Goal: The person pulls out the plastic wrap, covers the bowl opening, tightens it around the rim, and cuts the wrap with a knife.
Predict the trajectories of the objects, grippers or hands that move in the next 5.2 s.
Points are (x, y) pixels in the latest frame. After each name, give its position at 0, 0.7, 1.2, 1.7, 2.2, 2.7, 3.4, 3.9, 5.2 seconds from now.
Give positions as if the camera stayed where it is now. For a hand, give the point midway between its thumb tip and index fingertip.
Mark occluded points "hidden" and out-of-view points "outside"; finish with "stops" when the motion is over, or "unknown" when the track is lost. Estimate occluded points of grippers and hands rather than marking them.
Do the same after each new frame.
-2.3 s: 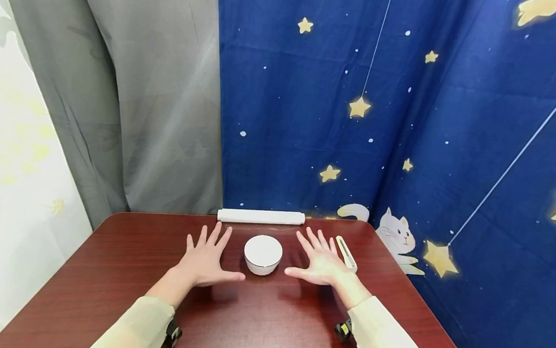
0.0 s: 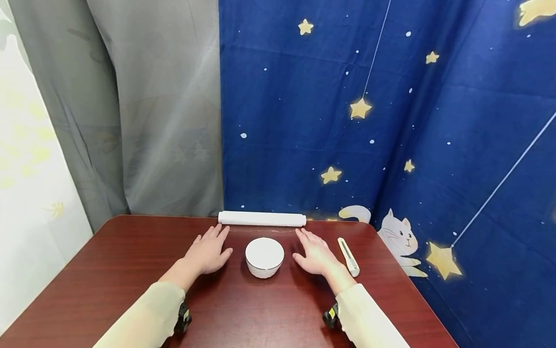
left hand: (224, 240) (229, 233) (234, 233) (236, 235) (235, 238) (232, 236) (229, 238) (225, 239) (228, 234)
right hand: (291, 243) (287, 236) (279, 235) (278, 235) (279, 234) (279, 237) (280, 239) (282, 240) (281, 233)

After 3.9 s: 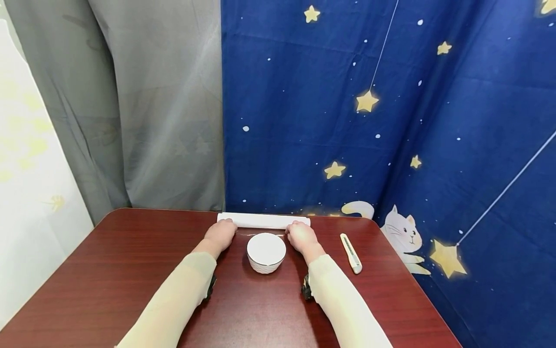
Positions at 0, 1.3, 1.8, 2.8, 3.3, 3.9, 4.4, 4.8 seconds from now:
left hand: (226, 233) (229, 229) (228, 232) (227, 223) (227, 217) (227, 210) (228, 206) (228, 202)
right hand: (284, 236) (283, 229) (283, 232) (284, 226) (286, 220) (286, 217) (288, 212) (289, 209)

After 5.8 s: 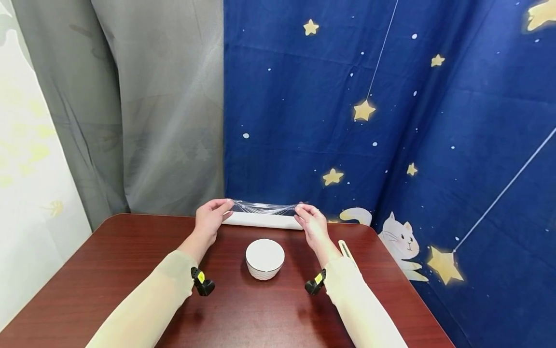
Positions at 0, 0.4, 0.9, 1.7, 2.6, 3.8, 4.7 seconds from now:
white roll of plastic wrap: (262, 220) (263, 221) (264, 221) (264, 223) (265, 226) (265, 234) (263, 234)
left hand: (227, 202) (227, 200) (228, 199) (230, 206) (224, 219) (221, 231) (216, 258)
right hand: (292, 208) (294, 205) (295, 202) (299, 210) (299, 226) (303, 240) (299, 268)

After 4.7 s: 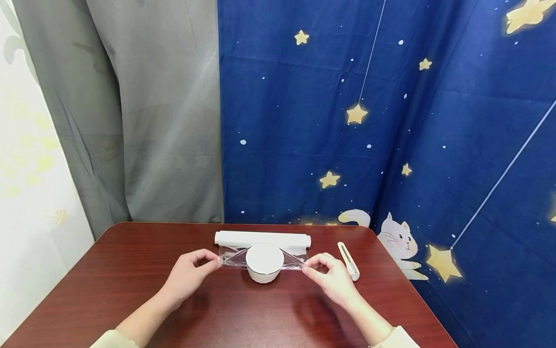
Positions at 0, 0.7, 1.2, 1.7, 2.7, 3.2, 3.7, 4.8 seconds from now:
left hand: (216, 263) (219, 284) (219, 289) (218, 287) (223, 280) (228, 271) (232, 256) (231, 249)
right hand: (298, 270) (295, 290) (292, 293) (292, 287) (286, 282) (281, 270) (281, 260) (280, 256)

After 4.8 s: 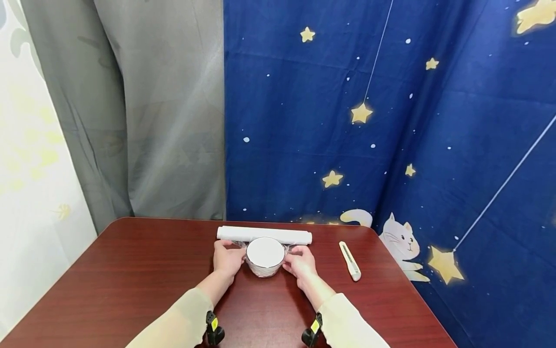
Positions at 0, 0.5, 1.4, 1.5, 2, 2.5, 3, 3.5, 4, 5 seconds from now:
left hand: (233, 246) (240, 251) (250, 261) (251, 261) (246, 261) (244, 261) (242, 261) (245, 262) (257, 263) (255, 263)
right hand: (281, 255) (276, 257) (265, 266) (264, 266) (270, 264) (275, 258) (276, 259) (275, 261) (278, 262) (289, 232)

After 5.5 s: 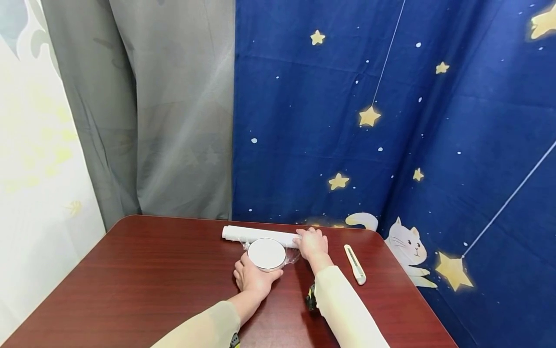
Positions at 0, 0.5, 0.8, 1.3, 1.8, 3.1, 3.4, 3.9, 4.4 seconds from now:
white roll of plastic wrap: (268, 236) (272, 236) (276, 236) (279, 237) (282, 240) (301, 257) (300, 259) stops
right hand: (290, 236) (293, 242) (297, 242) (299, 248) (304, 251) (305, 277) (301, 281) stops

